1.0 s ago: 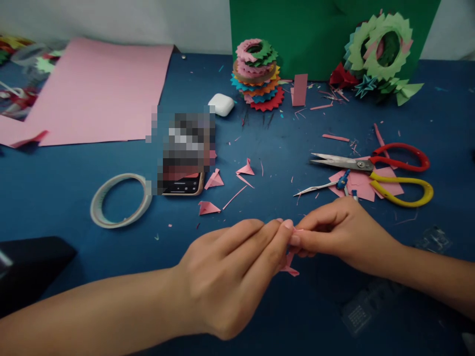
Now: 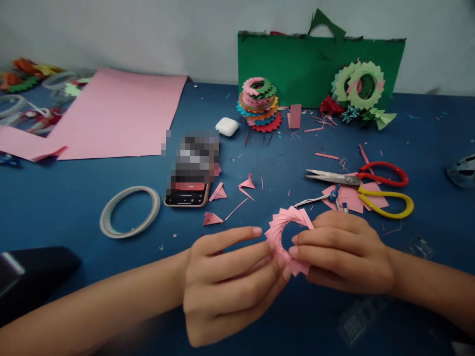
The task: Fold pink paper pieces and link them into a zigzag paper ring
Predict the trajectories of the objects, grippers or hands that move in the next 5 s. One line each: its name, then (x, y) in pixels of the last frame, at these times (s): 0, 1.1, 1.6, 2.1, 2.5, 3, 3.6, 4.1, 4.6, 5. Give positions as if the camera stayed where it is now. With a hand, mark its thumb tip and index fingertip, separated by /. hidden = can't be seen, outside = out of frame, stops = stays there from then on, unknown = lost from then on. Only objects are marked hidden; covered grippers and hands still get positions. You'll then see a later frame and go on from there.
pink zigzag paper ring: (289, 238) (297, 256) (288, 247) (287, 244) (282, 238) (282, 266) (281, 240) (284, 227) (285, 228) (285, 232)
folded pink paper triangle: (247, 183) (247, 183) (247, 183) (247, 183) (247, 183) (247, 183) (255, 194) (285, 209) hidden hidden
left hand: (284, 262)/(284, 279) (276, 280)/(281, 289) (273, 267)/(283, 286) (284, 237)/(294, 234) (290, 230)/(287, 230) (293, 256)/(295, 260) (277, 215)/(290, 223) (281, 212)/(284, 211) (281, 217)/(290, 214) (282, 220)/(293, 216)
right hand: (305, 268)/(292, 256) (313, 289)/(296, 279) (317, 292)/(300, 289) (297, 237)/(291, 226) (292, 223)/(294, 212) (260, 175)/(258, 180) (264, 192)/(265, 192) (291, 211)/(288, 206) (289, 220)/(288, 217) (288, 225)/(292, 221)

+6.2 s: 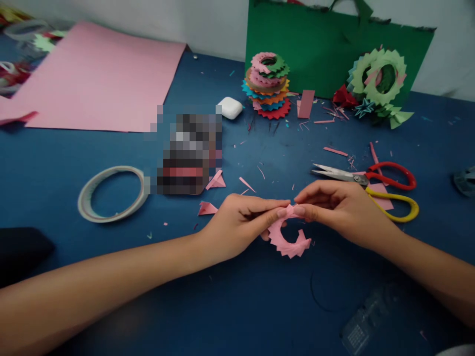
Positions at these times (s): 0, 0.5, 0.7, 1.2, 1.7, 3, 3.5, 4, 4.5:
pink zigzag paper ring: (289, 232) (294, 225) (289, 225) (287, 229) (291, 235) (291, 240) (294, 242) (290, 238) (293, 243)
left hand: (285, 214)/(295, 205) (287, 230)/(293, 222) (279, 252)/(283, 250) (273, 265)/(280, 269) (274, 263)/(278, 266) (286, 257)/(284, 265) (284, 258)/(287, 270) (283, 257)/(284, 268) (284, 265)/(287, 275)
right hand: (295, 215)/(292, 206) (303, 227)/(299, 223) (327, 261)/(300, 254) (325, 288)/(295, 265) (328, 281)/(304, 266) (305, 289)/(294, 273) (307, 287)/(297, 277) (308, 278)/(297, 271) (301, 269)/(296, 278)

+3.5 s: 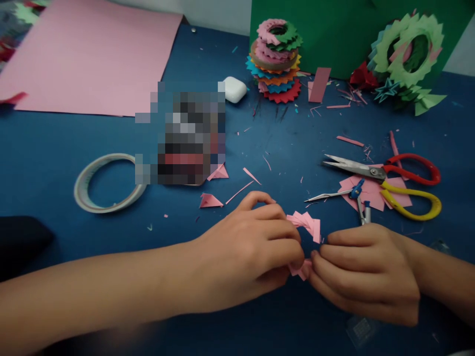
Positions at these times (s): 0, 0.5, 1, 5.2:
pink zigzag paper ring: (303, 240) (299, 235) (303, 242) (298, 218)
left hand: (293, 257)/(296, 270) (291, 256)/(292, 268) (293, 265)/(297, 277) (277, 255)/(296, 251)
right hand: (317, 289)/(306, 277) (318, 279)/(306, 271) (311, 270)/(306, 279) (306, 256)/(324, 240)

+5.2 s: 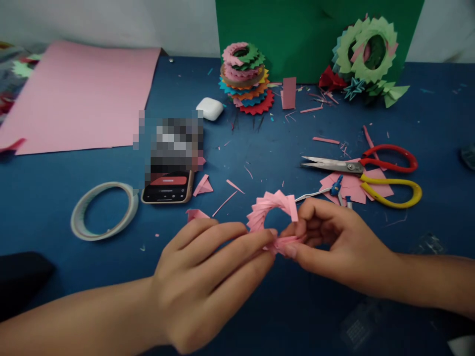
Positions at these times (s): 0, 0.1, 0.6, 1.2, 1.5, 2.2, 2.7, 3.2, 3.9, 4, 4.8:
pink zigzag paper ring: (275, 222) (279, 215) (280, 214) (290, 231) (288, 233) (285, 229) (276, 230) (278, 234) (283, 238) (282, 239) (284, 230)
left hand: (257, 260)/(274, 254) (256, 251)/(272, 244) (251, 216)/(257, 224) (277, 221)/(281, 221) (278, 217)/(280, 225) (278, 217)/(279, 225) (275, 216)/(276, 223) (275, 217)/(279, 220) (277, 227)/(274, 233) (277, 228)/(276, 233) (276, 217)/(277, 219)
right hand: (283, 258)/(298, 241) (281, 252)/(289, 233) (318, 229)/(316, 227) (280, 226)/(291, 213) (281, 217)/(279, 206) (281, 221)/(282, 214) (278, 219)/(286, 215) (279, 219)/(285, 213) (279, 225)/(275, 219) (279, 227)/(275, 221) (281, 220)/(279, 211)

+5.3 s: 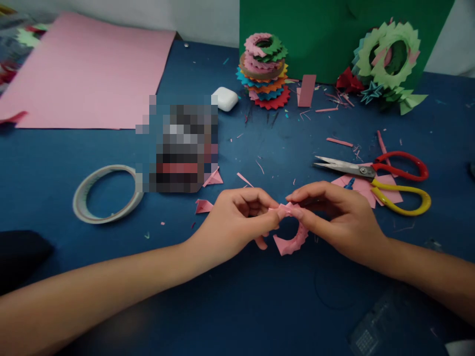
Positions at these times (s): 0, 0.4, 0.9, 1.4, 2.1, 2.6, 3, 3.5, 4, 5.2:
pink zigzag paper ring: (290, 228) (287, 236) (287, 232) (291, 231) (295, 227) (293, 233) (300, 233) (292, 195) (294, 198) (287, 179)
metal drawing compass with blue hinge: (348, 186) (348, 186) (348, 186) (348, 186) (348, 186) (348, 186) (348, 186) (352, 206) (357, 263) (327, 250)
left hand: (290, 212)/(283, 218) (294, 226)/(289, 224) (292, 219)/(291, 220) (291, 213)/(293, 208) (289, 213)/(296, 209) (292, 215)/(290, 215) (291, 216)/(288, 215) (276, 191)/(276, 178) (280, 190)/(279, 185) (282, 195)/(291, 193)
right hand: (292, 212)/(291, 207) (297, 222)/(290, 218) (299, 217)/(288, 218) (297, 216)/(288, 208) (303, 215)/(292, 208) (295, 214)/(292, 208) (359, 175)/(347, 163) (329, 198)/(327, 197) (341, 247)/(309, 227) (309, 234)/(290, 229)

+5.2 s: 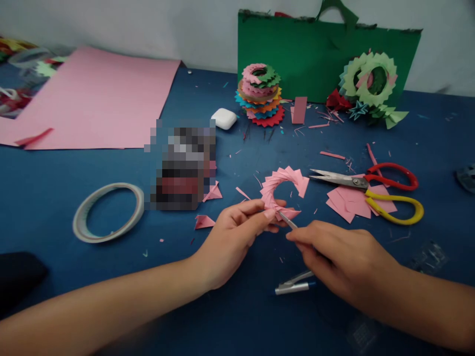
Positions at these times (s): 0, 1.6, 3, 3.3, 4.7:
pink zigzag paper ring: (284, 194) (280, 192) (281, 214) (281, 212) (282, 209)
metal drawing compass with blue hinge: (325, 263) (364, 248) (337, 255) (337, 255) hidden
left hand: (280, 209)/(289, 207) (277, 206)/(281, 205) (291, 237)/(288, 236) (292, 237)/(291, 233) (279, 221)/(286, 222)
right hand: (307, 247)/(288, 243) (337, 232)/(326, 221) (298, 235)/(295, 227) (297, 235)/(295, 223) unknown

